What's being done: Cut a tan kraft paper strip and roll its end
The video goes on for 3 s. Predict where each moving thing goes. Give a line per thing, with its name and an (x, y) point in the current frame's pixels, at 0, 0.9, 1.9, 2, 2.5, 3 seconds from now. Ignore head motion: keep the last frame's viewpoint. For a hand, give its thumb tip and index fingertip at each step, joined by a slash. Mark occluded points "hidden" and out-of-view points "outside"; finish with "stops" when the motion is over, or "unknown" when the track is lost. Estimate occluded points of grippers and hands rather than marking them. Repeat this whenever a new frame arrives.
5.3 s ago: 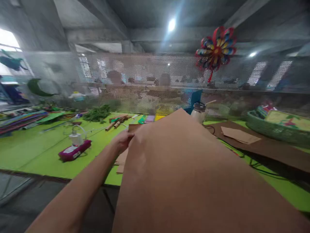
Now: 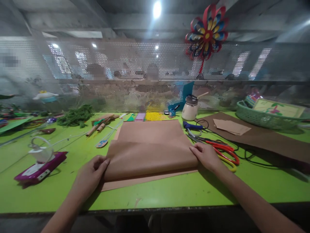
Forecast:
large brown kraft paper sheet: (151, 152) (139, 184) (125, 177) (136, 164) (150, 152) (150, 158)
left hand: (111, 160)/(109, 164) (67, 170)/(78, 165) (75, 180)/(80, 163) (96, 166)/(102, 153) (113, 191)/(119, 161) (101, 199)/(123, 189)
right hand: (191, 146)/(192, 152) outside (190, 187)/(178, 184) (193, 180)/(182, 178) (187, 173)/(179, 172) (205, 186)/(189, 182)

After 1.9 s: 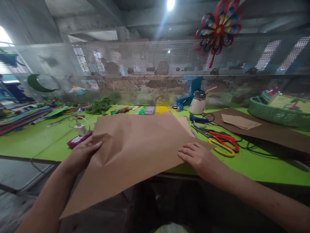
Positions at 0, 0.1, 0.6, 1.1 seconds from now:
large brown kraft paper sheet: (138, 146) (146, 140) (157, 133) (157, 137)
left hand: (106, 143)/(107, 135) (119, 137)/(122, 130) (130, 154)/(134, 137) (122, 159)/(136, 156)
right hand: (187, 158)/(178, 156) (191, 155)/(182, 153) (187, 152)/(180, 151) (200, 160)/(187, 157)

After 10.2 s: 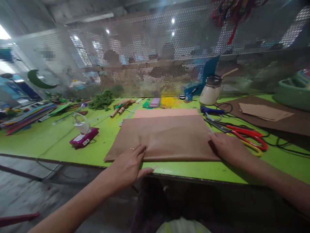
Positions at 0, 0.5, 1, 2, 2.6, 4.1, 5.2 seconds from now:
left hand: (151, 169)/(147, 149) (160, 175)/(160, 151) (160, 179)/(161, 152) (165, 181)/(162, 159) (170, 186)/(161, 157) (122, 181)/(114, 163) unknown
right hand: (216, 142)/(215, 143) (213, 139)/(215, 142) (171, 167)/(165, 153) (164, 197)/(160, 161) (217, 189)/(206, 160) (225, 190)/(225, 163) (226, 129)/(225, 132)

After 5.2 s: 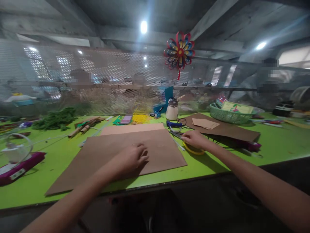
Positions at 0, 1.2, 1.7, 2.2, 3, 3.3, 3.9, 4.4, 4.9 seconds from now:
large brown kraft paper sheet: hidden (119, 157) (118, 157) (126, 155) (130, 157) (129, 156) (128, 157) (129, 157) (131, 157)
red and black utility knife: hidden (193, 136) (202, 156) (214, 176) (221, 188) (214, 185) (215, 188) (207, 189) (196, 190)
right hand: (183, 139)/(184, 141) (194, 139)/(193, 136) (210, 160)/(201, 153) (221, 181)/(210, 171) (235, 198)/(218, 181) (225, 194)/(209, 180) (226, 198)/(209, 182) (217, 198)/(202, 183) (203, 199)/(190, 184)

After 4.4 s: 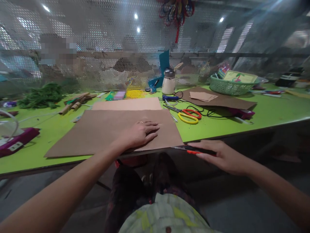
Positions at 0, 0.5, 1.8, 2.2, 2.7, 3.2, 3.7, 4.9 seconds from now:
large brown kraft paper sheet: (121, 129) (123, 130) (122, 130) (123, 130) (125, 131) (126, 134) stops
red and black utility knife: (193, 150) (183, 152) (169, 154) (169, 157) (162, 157) (168, 154) (167, 154) (151, 159)
left hand: (157, 135)/(161, 128) (157, 134)/(161, 128) (157, 135)/(161, 129) (157, 135)/(161, 129) (157, 135)/(161, 130) (162, 132)/(162, 129) (134, 142)/(141, 138) (134, 143)/(141, 138)
right hand: (200, 156)/(189, 146) (188, 157)/(179, 148) (175, 160)/(166, 151) (173, 162)/(164, 153) (168, 163)/(158, 154) (173, 160)/(163, 152) (172, 160)/(163, 151) (158, 166)/(149, 156)

